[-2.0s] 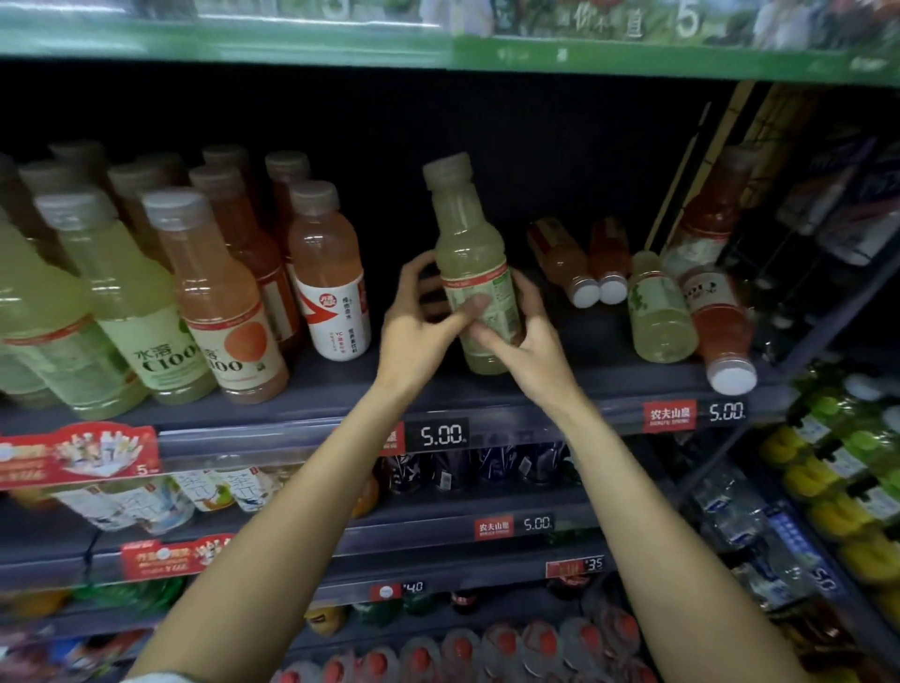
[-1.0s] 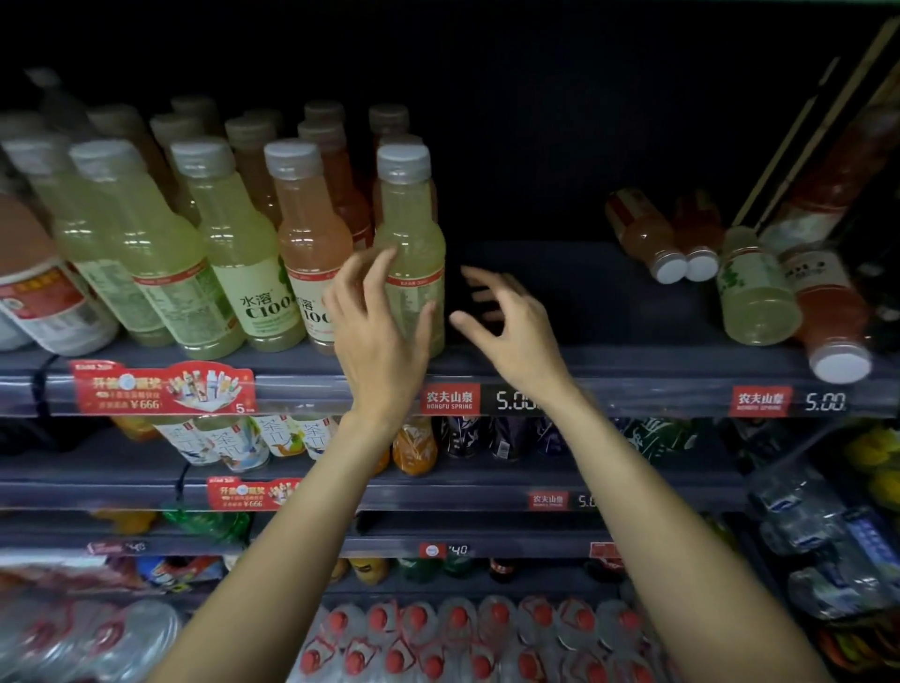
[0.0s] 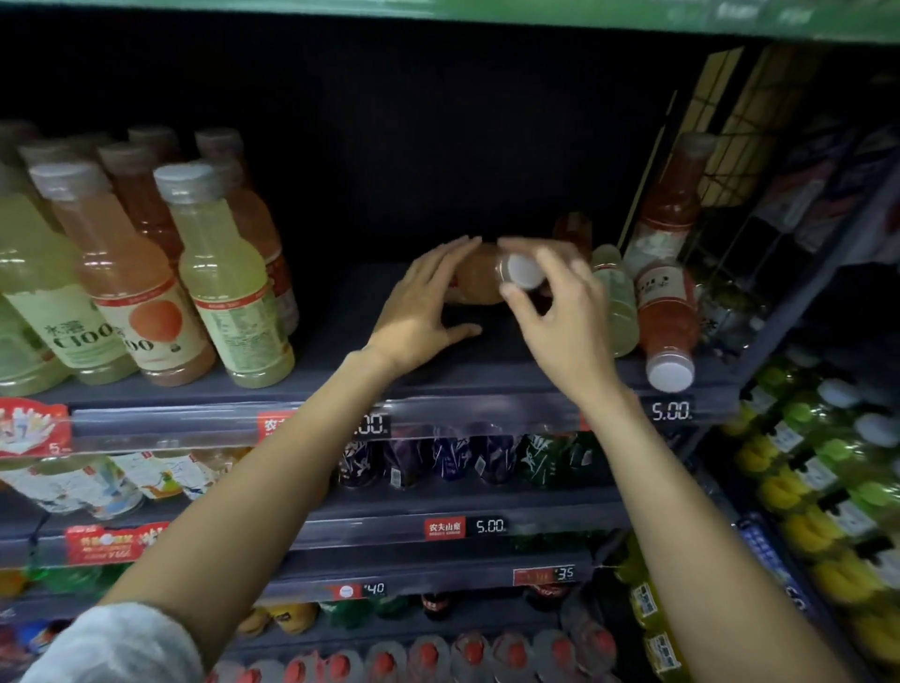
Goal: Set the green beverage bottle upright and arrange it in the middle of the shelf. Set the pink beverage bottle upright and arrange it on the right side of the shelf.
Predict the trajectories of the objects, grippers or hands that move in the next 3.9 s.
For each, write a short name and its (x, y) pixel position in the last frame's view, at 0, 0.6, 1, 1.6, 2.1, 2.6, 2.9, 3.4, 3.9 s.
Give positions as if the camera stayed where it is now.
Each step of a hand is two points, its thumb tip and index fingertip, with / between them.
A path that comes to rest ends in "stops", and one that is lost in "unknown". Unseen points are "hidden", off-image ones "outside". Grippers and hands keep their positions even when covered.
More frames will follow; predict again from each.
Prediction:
orange drink bottle: (488, 273) (386, 242) (325, 221) (318, 215) stops
red-pink drink bottle: (572, 232) (572, 232) (572, 232) (572, 232) (559, 261) (498, 267) (385, 263) (325, 244) (322, 184)
pale green drink bottle: (616, 299) (616, 299) (616, 299) (603, 285) (610, 281) (595, 301) (595, 301) (543, 278) (507, 302)
left hand: (481, 326)/(473, 239) (403, 276)/(355, 214) (360, 278)/(325, 234) (545, 289)/(557, 248) (553, 315)/(543, 275) (507, 230)/(492, 173) (383, 291)/(359, 217) (333, 310)/(349, 242) (526, 314)/(499, 270)
right hand: (507, 280)/(508, 246) (392, 301)/(412, 251) (364, 288)/(366, 255) (572, 331)/(584, 300) (576, 326)/(584, 295) (476, 317)/(522, 215) (385, 299)/(408, 241) (488, 312)/(513, 273) (547, 293)/(552, 275)

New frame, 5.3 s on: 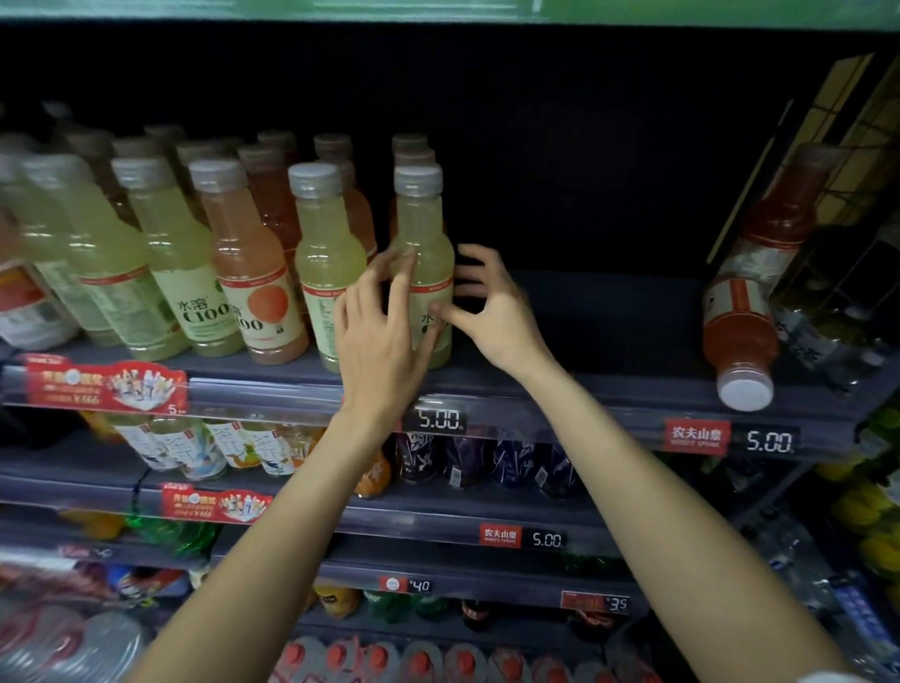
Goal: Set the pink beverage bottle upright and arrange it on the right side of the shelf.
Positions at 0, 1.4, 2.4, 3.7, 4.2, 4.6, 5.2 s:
red-pink drink bottle: (740, 338) (622, 276) (503, 222) (503, 222) (503, 222) (497, 218) (608, 238)
red-pink drink bottle: (773, 223) (773, 223) (773, 223) (670, 252) (579, 242) (568, 244) (684, 245)
left hand: (434, 308)/(401, 252) (638, 295)/(601, 234) (605, 258)/(604, 217) (678, 259)/(656, 202) (561, 265)/(544, 216) (523, 271)/(469, 217) (609, 273)/(570, 217)
right hand: (427, 305)/(460, 248) (599, 332)/(663, 264) (675, 276)/(670, 250) (641, 297)/(692, 250) (582, 295)/(606, 257) (558, 300)/(600, 236) (649, 290)/(720, 244)

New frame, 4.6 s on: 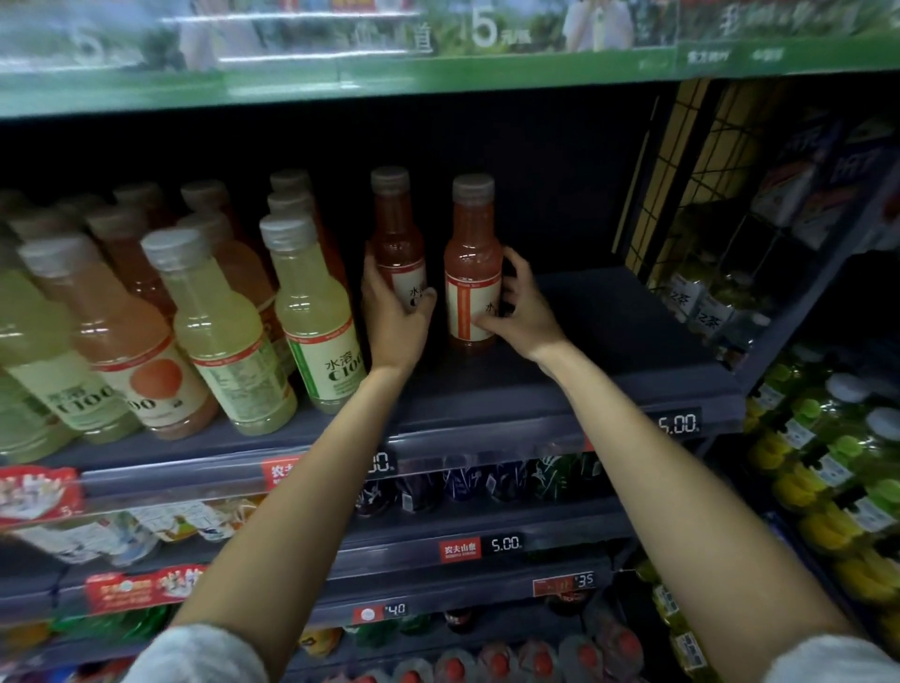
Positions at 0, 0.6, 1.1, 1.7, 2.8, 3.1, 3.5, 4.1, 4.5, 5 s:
red-pink drink bottle: (321, 246) (321, 246) (321, 246) (321, 246) (321, 246) (321, 246) (346, 279) (485, 284) (602, 281) (653, 265)
pale green drink bottle: (318, 317) (318, 317) (318, 317) (316, 311) (280, 330) (262, 330) stops
red-pink drink bottle: (398, 246) (509, 252) (567, 241) (565, 242) (565, 242) (565, 242) (565, 242) (565, 242) (565, 242) (570, 233)
red-pink drink bottle: (472, 263) (579, 249) (623, 237) (635, 196) stops
left hand: (433, 295)/(370, 249) (515, 287)/(471, 234) (565, 272)/(543, 235) (327, 329)/(274, 276) (230, 347)/(152, 310) (287, 343)/(142, 304) (276, 336)/(172, 299) (435, 325)/(407, 271) (576, 301)/(573, 271) (599, 256)/(544, 224)
right hand: (472, 320)/(502, 250) (556, 295)/(611, 244) (596, 300)/(645, 252) (324, 371)/(355, 281) (258, 391)/(315, 324) (323, 357)/(327, 301) (318, 311)/(356, 249) (459, 320)/(510, 264) (571, 303)/(647, 249) (672, 291)/(716, 251)

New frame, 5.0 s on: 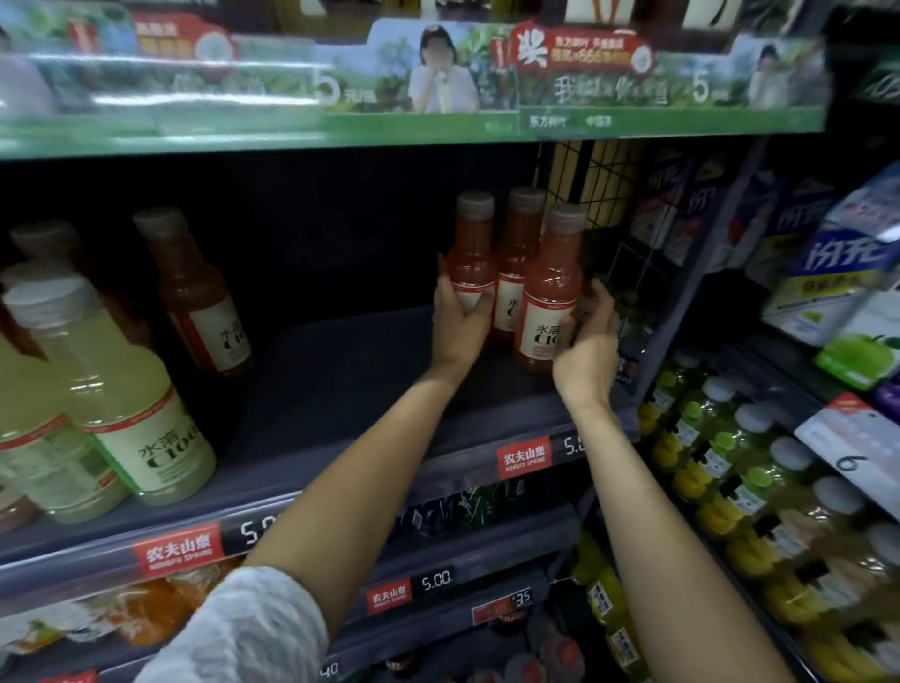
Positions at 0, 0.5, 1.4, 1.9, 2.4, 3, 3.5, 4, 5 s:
pale green drink bottle: (28, 430) (28, 430) (86, 388) (325, 317) (347, 305) stops
orange drink bottle: (198, 299) (198, 299) (198, 299) (198, 299) (198, 299) (198, 299) (198, 299) (198, 299) (170, 301)
red-pink drink bottle: (550, 292) (551, 292) (485, 346) stops
pale green drink bottle: (124, 399) (124, 399) (225, 371) (381, 290) (381, 267) stops
red-pink drink bottle: (471, 265) (495, 275) (497, 288) stops
pink bottle with white label: (45, 337) (45, 337) (45, 337) (45, 337) (45, 337) (78, 364) (230, 333) (248, 331) (272, 319)
peach-colored C100 bottle with grapefruit label: outside outside outside outside outside outside outside outside (31, 391)
left hand: (498, 286)/(447, 256) (492, 322)/(477, 283) (152, 417)/(16, 399) (341, 351)/(291, 281) (328, 343)/(290, 283) outside outside outside (87, 421)/outside
right hand: (566, 316)/(599, 279) (524, 356)/(530, 339) (217, 433)/(269, 352) (377, 335)/(415, 273) (391, 339)/(419, 281) (70, 395)/(125, 297) (222, 360)/(273, 280) (239, 360)/(290, 285) (161, 363)/(163, 287)

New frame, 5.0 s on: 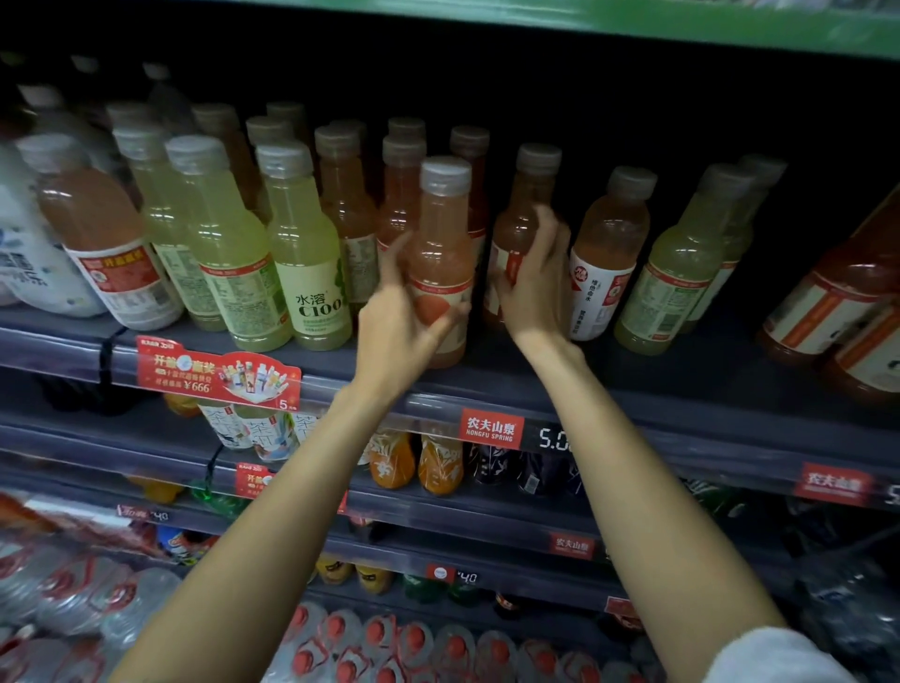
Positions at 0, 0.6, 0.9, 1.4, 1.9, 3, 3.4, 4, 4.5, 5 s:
orange drink bottle: (523, 218) (558, 212) stops
peach-colored C100 bottle with grapefruit label: (440, 263) (507, 238) (514, 231) stops
red-pink drink bottle: (399, 204) (399, 204) (408, 220) (366, 261) (367, 260) (794, 322) (877, 321) (870, 299) stops
red-pink drink bottle: (472, 183) (472, 183) (472, 183) (445, 191) (401, 221) outside outside outside outside outside
red-pink drink bottle: (406, 128) (406, 128) (406, 128) (406, 128) (406, 128) (406, 128) (406, 128) (406, 128) (406, 128) (407, 202)
left hand: (469, 300)/(403, 229) (450, 264)/(442, 217) (431, 256)/(388, 187) (392, 287)/(325, 193) (393, 286)/(325, 190) (838, 363)/(784, 276) outside/(872, 270) (877, 329)/(837, 253) (429, 265)/(427, 225) (335, 284)/(359, 229)
right hand: (500, 270)/(532, 204) (509, 265)/(542, 202) (467, 238)/(461, 189) (445, 209)/(441, 210) (418, 231)/(439, 193) (849, 352)/outside outside outside (554, 282)/(551, 261) (385, 225)/(387, 167)

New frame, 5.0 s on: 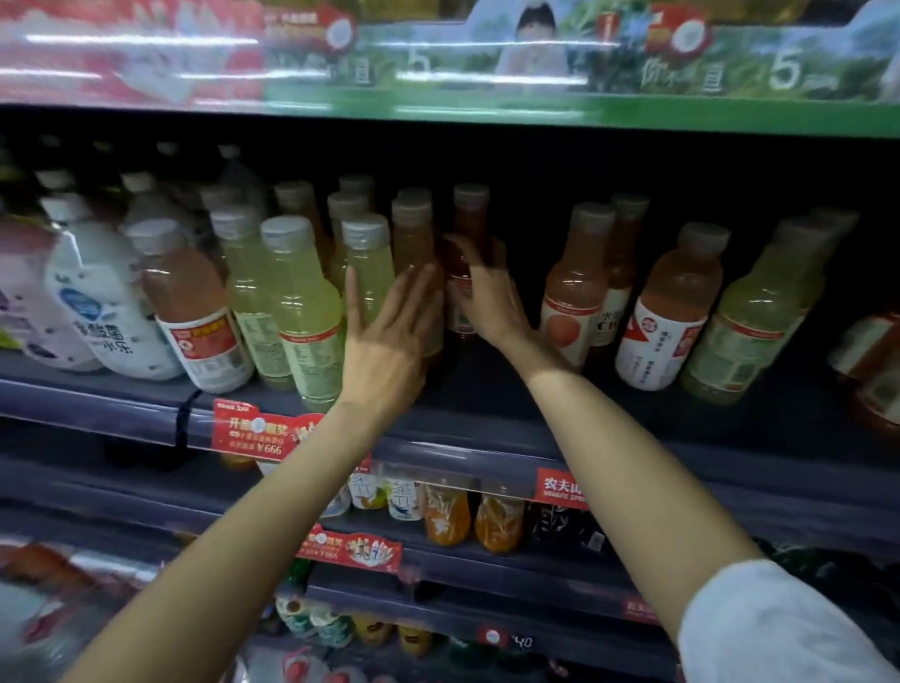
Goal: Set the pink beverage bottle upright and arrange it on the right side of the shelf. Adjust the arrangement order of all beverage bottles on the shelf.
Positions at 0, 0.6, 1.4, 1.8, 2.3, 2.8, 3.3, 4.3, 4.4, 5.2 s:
pink bottle with white label: (671, 310) (671, 310) (671, 310) (671, 310) (675, 303) (650, 322) (533, 323) (488, 278) stops
red-pink drink bottle: (468, 260) (625, 325) outside outside outside stops
pale green drink bottle: (307, 313) (307, 313) (307, 313) (307, 313) (307, 313) (307, 313) (307, 313) (352, 336) (411, 344) (694, 313)
pale green C100 bottle: (368, 275) (368, 275) (368, 275) (368, 275) (368, 275) (368, 275) (368, 275) (424, 320) (484, 331) (855, 363)
left hand: (403, 343)/(426, 290) (609, 395)/(591, 298) outside outside (603, 334)/(541, 258) (583, 321)/(536, 253) (449, 335)/(455, 309) (373, 379)/(311, 310) (427, 396)/(371, 317) (698, 350)/(668, 280)
right hand: (446, 283)/(448, 229) (589, 356)/(684, 290) outside outside (661, 346)/(700, 284) (627, 338)/(716, 282) (516, 350)/(571, 286) (397, 351)/(452, 297) (453, 365)/(516, 312) (817, 380)/(899, 330)

